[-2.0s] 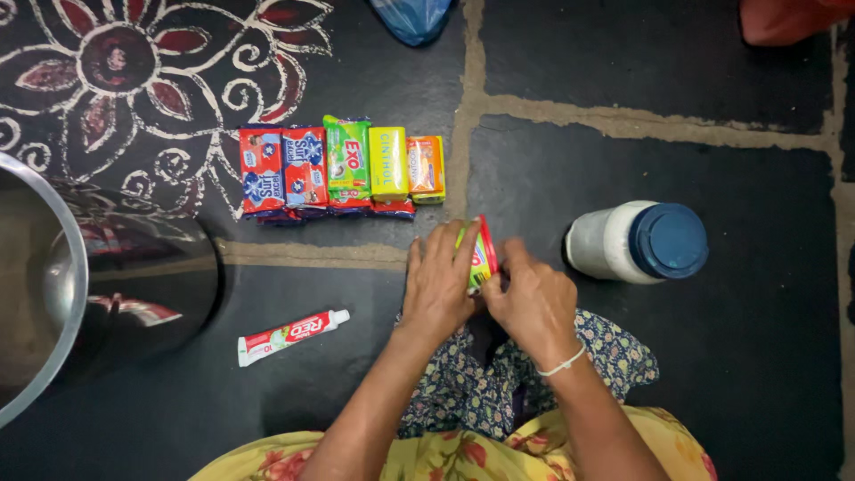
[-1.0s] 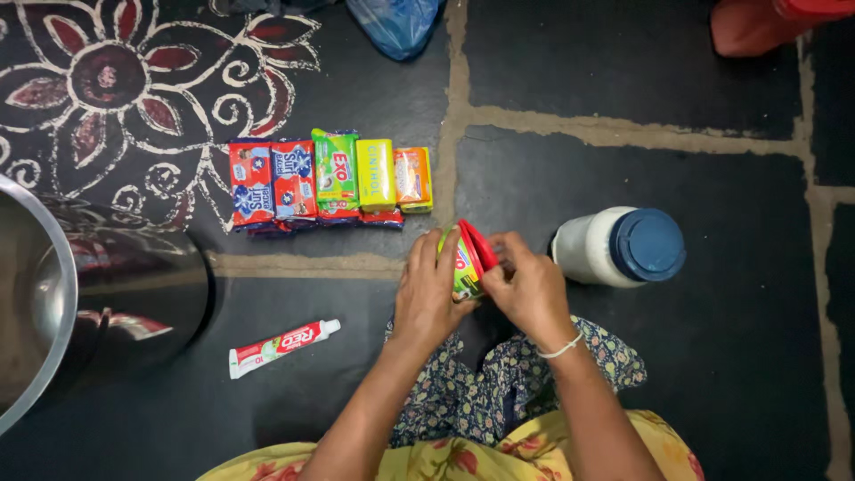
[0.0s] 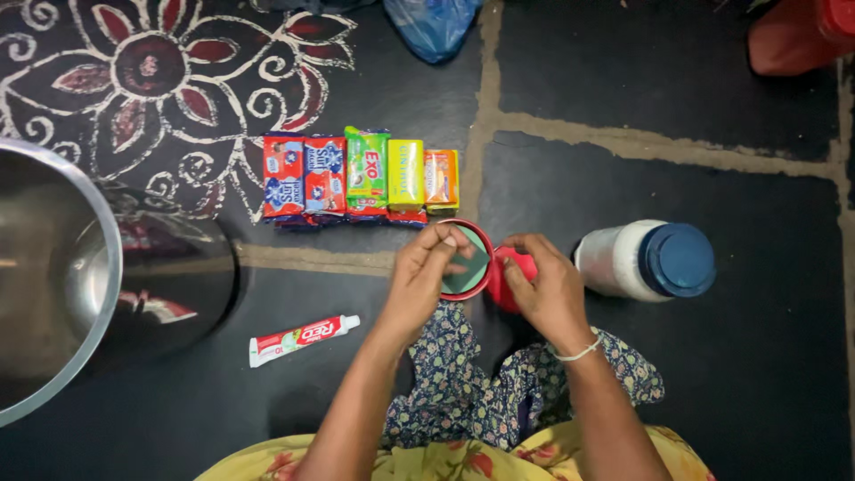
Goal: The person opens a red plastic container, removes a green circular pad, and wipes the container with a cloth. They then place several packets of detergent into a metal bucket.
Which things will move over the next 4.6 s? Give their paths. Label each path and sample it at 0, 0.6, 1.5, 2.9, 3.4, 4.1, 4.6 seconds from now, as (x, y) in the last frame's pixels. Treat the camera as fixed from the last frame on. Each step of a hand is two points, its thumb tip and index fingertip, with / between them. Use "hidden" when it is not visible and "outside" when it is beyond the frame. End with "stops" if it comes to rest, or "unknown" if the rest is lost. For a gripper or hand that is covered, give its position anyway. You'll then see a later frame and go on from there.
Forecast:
red Exo tub with green label: (454, 261) (454, 261) (454, 261) (454, 261) (454, 261) (461, 256) (493, 259)
round red lid: (514, 278) (501, 309) stops
round light green soap cake: (457, 261) (457, 261) (457, 261) (457, 261) (457, 261) (460, 256) (489, 257)
dark green square scrub pad: (458, 261) (458, 261) (458, 261) (454, 234) (486, 248) (528, 239) (528, 239)
left hand: (454, 235)/(469, 236) (487, 267)/(475, 288) (473, 264)/(494, 249) (464, 248)/(445, 217) (454, 231)/(475, 233) (428, 250)/(423, 238) (448, 243)/(453, 238)
right hand: (507, 263)/(509, 246) (518, 262)/(519, 254) (486, 276)/(481, 258) (528, 238)/(533, 232) (492, 252)/(489, 241) (522, 241)/(549, 204) (547, 227)/(504, 218)

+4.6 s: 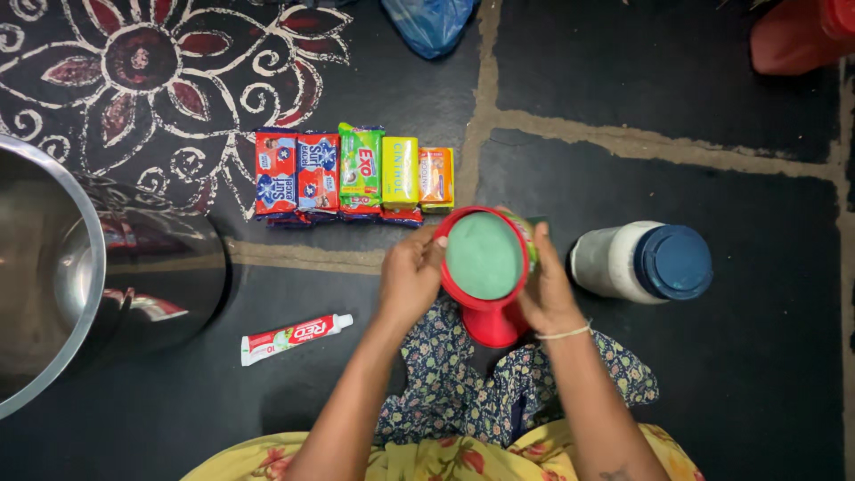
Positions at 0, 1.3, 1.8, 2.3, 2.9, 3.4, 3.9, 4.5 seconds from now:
red Exo tub with green label: (488, 257) (527, 219) (527, 219) (527, 219) (527, 219) (526, 223) (529, 190) (513, 174)
round light green soap cake: (484, 255) (393, 250) (432, 252) (482, 228) (396, 247) (345, 244) (364, 213) (372, 203)
dark green square scrub pad: (538, 230) (538, 230) (538, 230) (538, 230) (538, 230) (538, 230) (538, 230) (521, 244)
left hand: (443, 240)/(448, 236) (343, 225)/(394, 205) (375, 235)/(411, 234) (403, 220)/(418, 215) (343, 213)/(389, 208) (290, 224)/(353, 232) (331, 211)/(353, 201) (351, 210)/(369, 205)
right hand: (543, 224)/(500, 215) (571, 206)/(596, 194) (437, 287)/(462, 237) (510, 236)/(505, 224) (475, 266)/(486, 227) (505, 269)/(514, 242) (522, 234)/(521, 220) (517, 257)/(530, 231)

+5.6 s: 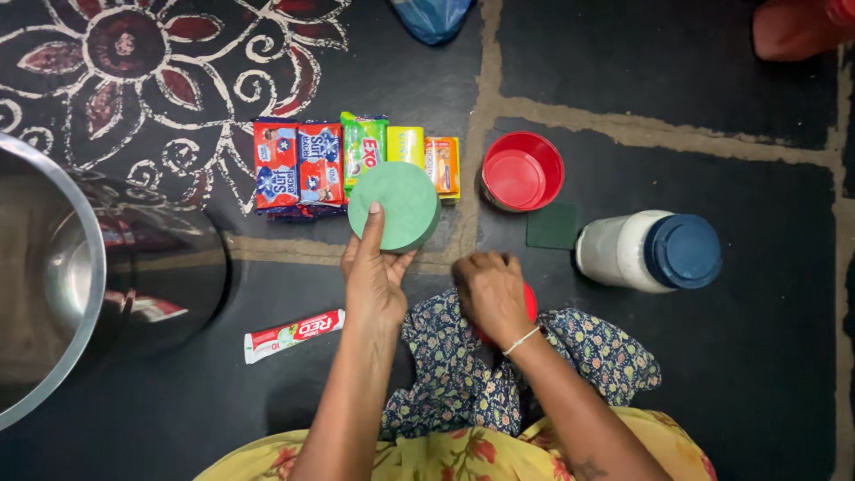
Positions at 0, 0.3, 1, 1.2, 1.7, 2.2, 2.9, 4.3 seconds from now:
red Exo tub with green label: (522, 171) (522, 171) (522, 171) (522, 171) (522, 171) (515, 185) (491, 241) (489, 238)
round light green soap cake: (393, 207) (393, 207) (393, 207) (395, 207) (395, 209) (397, 211) (478, 250) (486, 238)
left hand: (376, 210)/(382, 204) (376, 210)/(378, 203) (376, 210)/(382, 206) (378, 210)/(382, 205) (378, 211)/(384, 207) (382, 214)/(386, 208) (482, 247)/(466, 236) (446, 229)/(457, 228)
right hand: (461, 283)/(459, 276) (467, 283)/(462, 281) (501, 253)/(500, 248) (490, 268)/(492, 263) (507, 242)/(513, 239) (517, 233)/(526, 215) (480, 302)/(501, 206) (519, 241)/(520, 231)

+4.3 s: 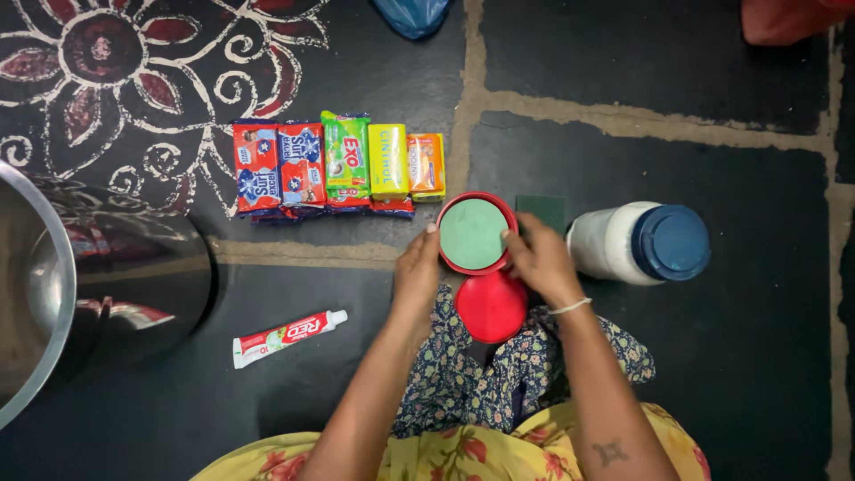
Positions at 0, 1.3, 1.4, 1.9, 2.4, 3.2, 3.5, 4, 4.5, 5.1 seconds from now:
red Exo tub with green label: (476, 234) (467, 241) (465, 244) (464, 250) (470, 240) (485, 232) stops
round light green soap cake: (473, 234) (465, 235) (465, 236) (461, 237) (468, 226) hidden hidden (481, 218) stops
left hand: (431, 226)/(443, 225) (432, 235)/(444, 234) (429, 234)/(444, 235) (405, 220)/(451, 239) (414, 221)/(440, 232) (434, 221)/(441, 223) (436, 222)/(442, 223) (435, 222)/(445, 223) (440, 223)/(444, 223) (402, 218)/(412, 252)
right hand: (507, 235)/(508, 226) (500, 256)/(496, 196) (491, 295)/(488, 208) (475, 287)/(491, 244) (469, 273)/(495, 229) (483, 268)/(504, 228) stops

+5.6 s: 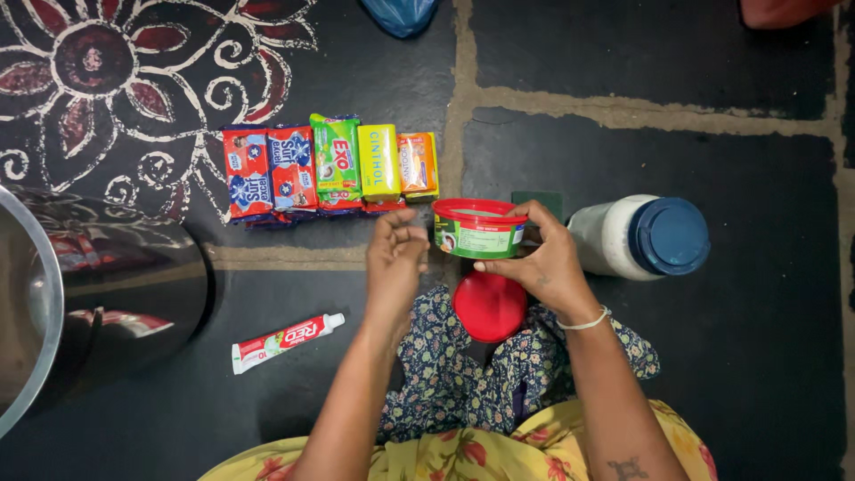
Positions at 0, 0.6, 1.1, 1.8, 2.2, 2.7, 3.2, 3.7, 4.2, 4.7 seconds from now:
red Exo tub with green label: (478, 230) (472, 236) (468, 245) (464, 245) (459, 243) (454, 240) (454, 239) (459, 245) (477, 255) (475, 251)
round light green soap cake: (477, 214) (469, 220) (465, 229) hidden hidden hidden hidden hidden hidden hidden
dark green square scrub pad: (538, 210) (538, 210) (538, 210) (538, 210) (538, 210) (525, 227) (518, 233) (535, 197) (484, 223) hidden
left hand: (420, 237)/(413, 216) (447, 261)/(427, 202) (454, 260)/(439, 223) (445, 267)/(435, 239) (443, 258)/(431, 234) (438, 256)/(426, 232) (439, 258)/(425, 227) (451, 266)/(431, 242) (470, 276)/(455, 248) (465, 287)/(449, 238)
right hand: (477, 265)/(500, 224) (480, 277)/(497, 228) (479, 285)/(491, 236) (497, 271)/(509, 195) (509, 246)/(524, 193) (506, 254)/(516, 202) (504, 250)/(522, 223) (545, 207)/(555, 190) (524, 220)/(510, 214) (536, 221)/(510, 225)

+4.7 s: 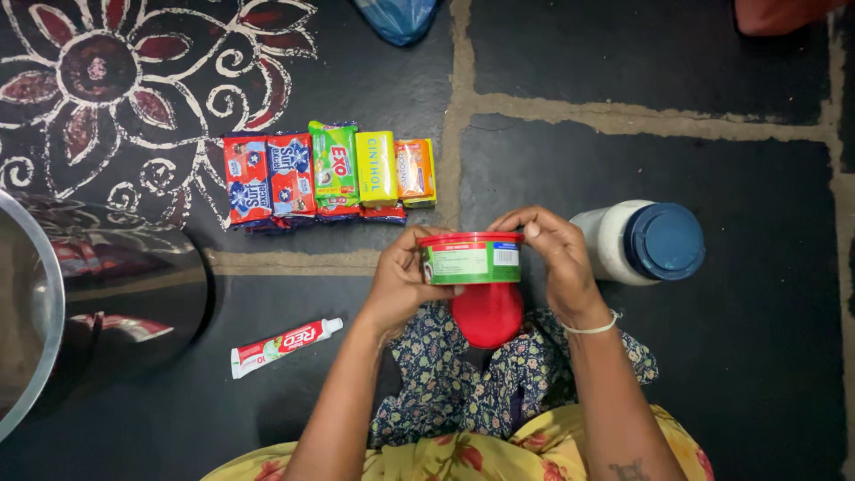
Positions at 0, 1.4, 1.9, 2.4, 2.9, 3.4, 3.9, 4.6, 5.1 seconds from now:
red Exo tub with green label: (470, 258) (463, 253) (460, 264) (461, 263) (466, 260) (465, 258) (463, 255) (455, 293) (489, 231)
left hand: (461, 294)/(444, 245) (458, 273)/(439, 207) (458, 284)/(444, 246) (460, 287)/(440, 244) (455, 271)/(449, 237) (466, 273)/(451, 238) (430, 237)/(441, 236) (448, 255)/(438, 243) (479, 267)/(459, 221)
right hand: (529, 228)/(504, 231) (477, 278)/(483, 244) (470, 287)/(480, 243) (469, 285)/(479, 246) (477, 280)/(486, 247) (487, 265)/(486, 229) (503, 241)/(487, 221) (463, 293)/(453, 259) (517, 236)/(508, 220)

